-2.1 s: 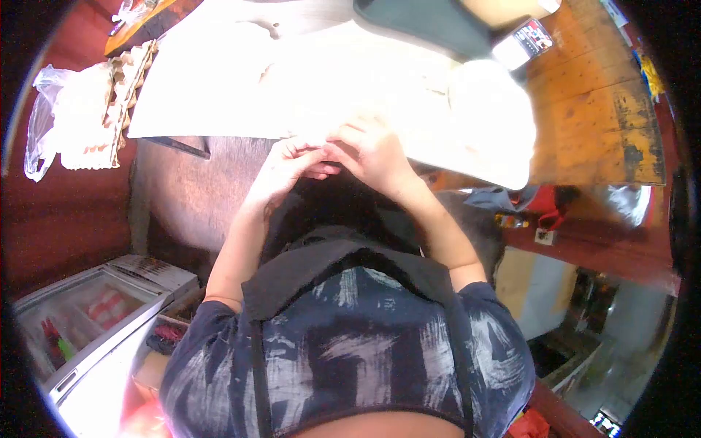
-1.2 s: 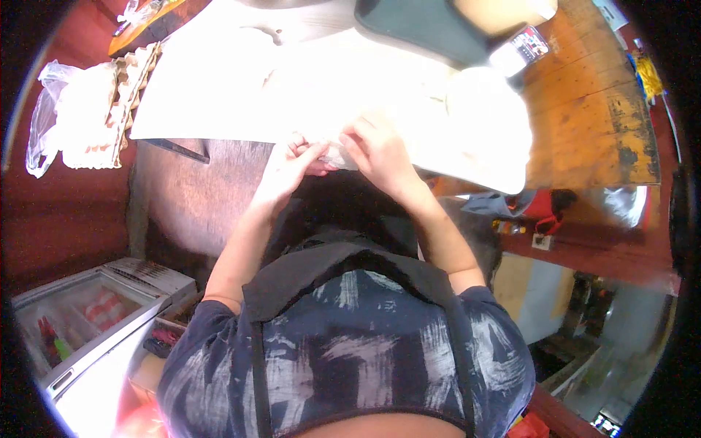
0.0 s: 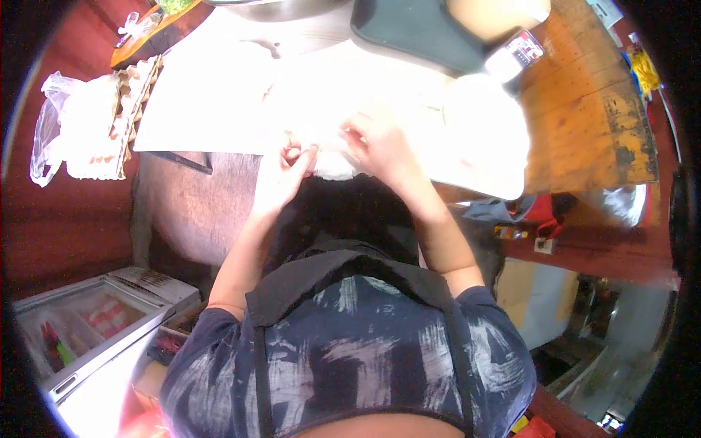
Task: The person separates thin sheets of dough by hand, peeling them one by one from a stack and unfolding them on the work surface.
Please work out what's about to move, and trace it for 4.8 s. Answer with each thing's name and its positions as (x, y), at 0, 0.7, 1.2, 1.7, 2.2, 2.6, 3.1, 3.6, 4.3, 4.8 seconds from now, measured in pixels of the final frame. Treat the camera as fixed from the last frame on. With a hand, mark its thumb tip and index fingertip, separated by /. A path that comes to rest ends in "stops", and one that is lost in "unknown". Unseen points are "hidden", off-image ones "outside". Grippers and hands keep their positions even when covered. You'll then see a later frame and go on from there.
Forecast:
thin round dough sheet: (337, 112) (332, 115) (334, 116) (336, 122) (346, 136) (347, 134) (347, 133) (348, 154) (353, 157) (360, 152)
left hand: (314, 147)/(309, 150) (299, 144)/(294, 133) (304, 134)/(290, 115) (305, 135)/(301, 119) (309, 130)/(300, 107) (307, 133)/(306, 113) (304, 123)/(296, 102) (312, 122)/(308, 104) (316, 128)/(312, 110) (317, 130)/(316, 113)
right hand: (343, 132)/(348, 126) (335, 118)/(337, 113) (322, 134)/(318, 125) (351, 110)/(348, 101) (339, 119)/(338, 114) (348, 111)/(348, 103) (356, 105)/(358, 101) (326, 128)/(326, 115) (331, 128)/(331, 120) (351, 114)/(356, 107)

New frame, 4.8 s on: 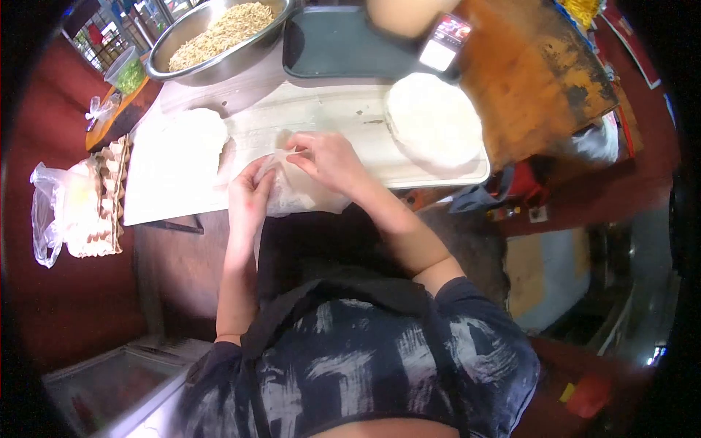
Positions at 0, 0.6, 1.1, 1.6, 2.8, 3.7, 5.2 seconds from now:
thin round dough sheet: (312, 184) (306, 179) (307, 189) (306, 197) (330, 147) (428, 118) hidden
thin round dough sheet: (287, 195) (276, 196) (273, 199) (274, 200) (246, 168) (228, 185) (415, 101)
left hand: (270, 174)/(267, 159) (264, 171)/(263, 157) (265, 170)/(266, 158) (270, 166)/(270, 168) (201, 154)/(204, 151) (177, 170)/(179, 164) (170, 201)/(193, 198)
right hand: (292, 153)/(295, 146) (299, 148)/(302, 143) (288, 157)/(285, 149) (285, 160)/(292, 151) (368, 106)/(368, 110) (467, 104)/(469, 99) (459, 92)/(458, 75)

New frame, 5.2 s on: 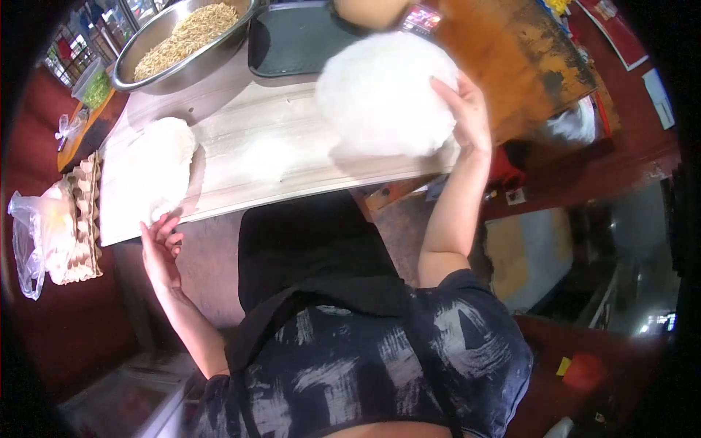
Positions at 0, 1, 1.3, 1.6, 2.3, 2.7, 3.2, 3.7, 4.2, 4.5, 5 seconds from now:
thin round dough sheet: (386, 94) (405, 112) stops
layered round dough sheets: (153, 170) (188, 174) (260, 171) (261, 173) (262, 169) (260, 169) (260, 169) (257, 167) (252, 166) (252, 162) (278, 139)
left hand: (144, 217)/(166, 211) (225, 184)/(240, 182) (304, 209)/(315, 208) (286, 220)/(296, 213) (269, 216)/(278, 219) (276, 216)/(281, 215) (275, 219)/(278, 217) (266, 211)/(272, 211) (263, 212)/(268, 216) (263, 212)/(262, 214) (254, 182)/(242, 162)
right hand: (431, 82)/(429, 65) (371, 117)/(375, 104) (308, 201)/(301, 187) (312, 207)/(303, 194) (292, 207)/(289, 201) (288, 209)/(285, 203) (280, 201)/(283, 194) (276, 203)/(271, 196) (266, 182)/(269, 176) (270, 172)/(273, 166) (276, 181)/(267, 164)

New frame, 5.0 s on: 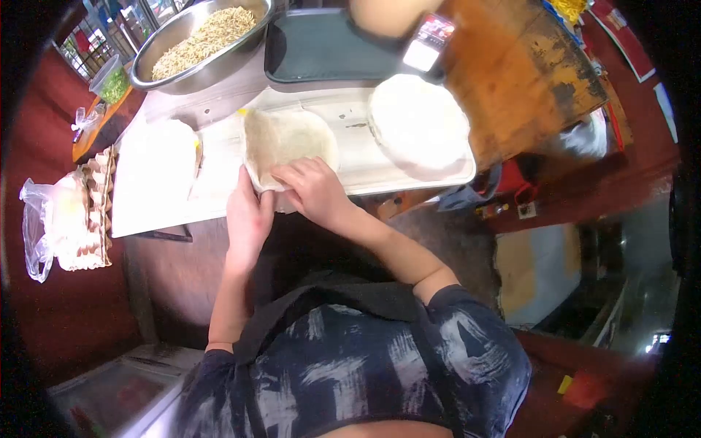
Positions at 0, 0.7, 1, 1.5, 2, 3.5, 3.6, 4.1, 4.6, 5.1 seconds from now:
layered round dough sheets: (290, 145) (277, 140) (275, 148) (272, 157) (280, 170) (298, 132) (292, 141) (293, 145) (298, 165) (300, 162)
layered round dough sheets: hidden (275, 177) (280, 186) (272, 196) (278, 204) (199, 173) (194, 181) (158, 185) stops
left hand: (266, 185)/(254, 165) (240, 183)/(211, 146) (247, 186)/(241, 156) (241, 172)/(223, 146) (251, 179)/(249, 155) (148, 169)/(151, 167) (143, 174)/(145, 169) (138, 177)/(121, 178) (294, 218)/(302, 213) (296, 209)/(303, 211)
right hand: (287, 186)/(278, 169) (301, 138)/(293, 127) (299, 144)/(288, 134) (290, 147)/(288, 138) (278, 157)/(276, 151) (352, 97)/(356, 105) (342, 104)/(347, 110) (330, 129)/(335, 124) (311, 202)/(307, 197) (309, 207)/(309, 199)

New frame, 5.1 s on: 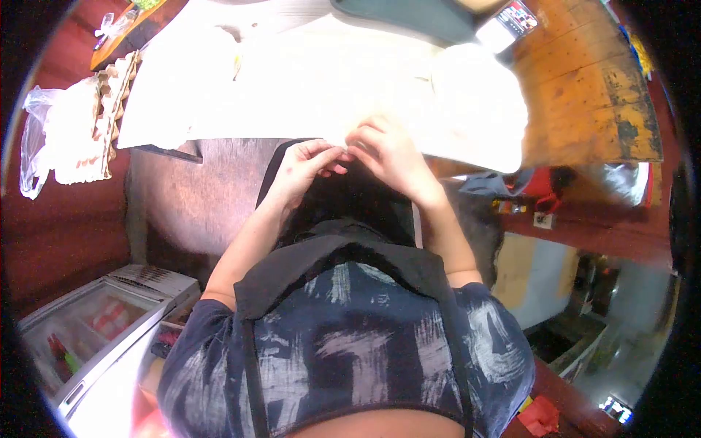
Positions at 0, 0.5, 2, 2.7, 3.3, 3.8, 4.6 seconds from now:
layered round dough sheets: (356, 96) (355, 95) (351, 85) (342, 86) (346, 92) (355, 92) (350, 108)
left hand: (338, 147)/(344, 151) (343, 144)/(348, 144) (325, 111)/(318, 108) (305, 107)/(304, 100) (305, 97)/(301, 75) (312, 99)/(309, 78) (308, 95)/(308, 78)
right hand: (355, 147)/(357, 139) (358, 138)/(362, 132) (336, 112)/(345, 107) (333, 93)/(338, 94) (323, 95)/(328, 96) (324, 89)/(328, 87) (322, 88)/(325, 84)

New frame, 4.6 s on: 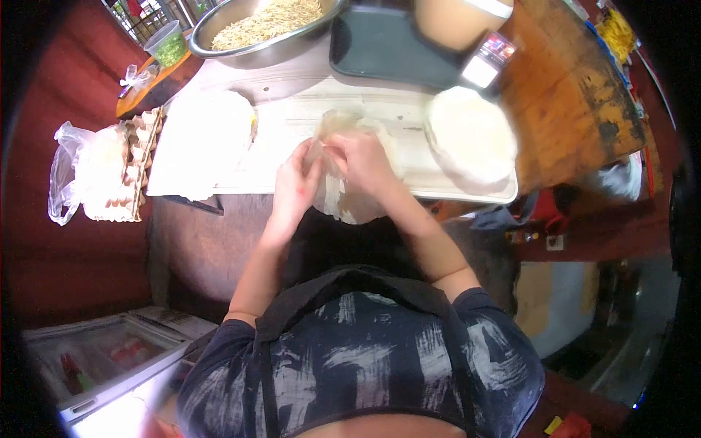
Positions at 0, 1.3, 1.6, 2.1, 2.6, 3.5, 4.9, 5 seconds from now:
layered round dough sheets: (353, 164) (341, 177) (335, 179) (334, 181) (328, 179) (318, 173) (402, 124) (393, 126)
left hand: (316, 155)/(315, 140) (301, 152)/(299, 138) (309, 155)/(307, 141) (306, 154)/(308, 145) (313, 156)/(312, 158) (286, 148)/(283, 143) (375, 154)/(374, 127) (360, 137)/(359, 122)
right hand: (328, 148)/(331, 145) (344, 133)/(346, 131) (319, 154)/(322, 149) (330, 143)/(335, 144) (324, 150)/(329, 146) (323, 165)/(326, 152) (395, 132)/(403, 126) (371, 130)/(379, 127)

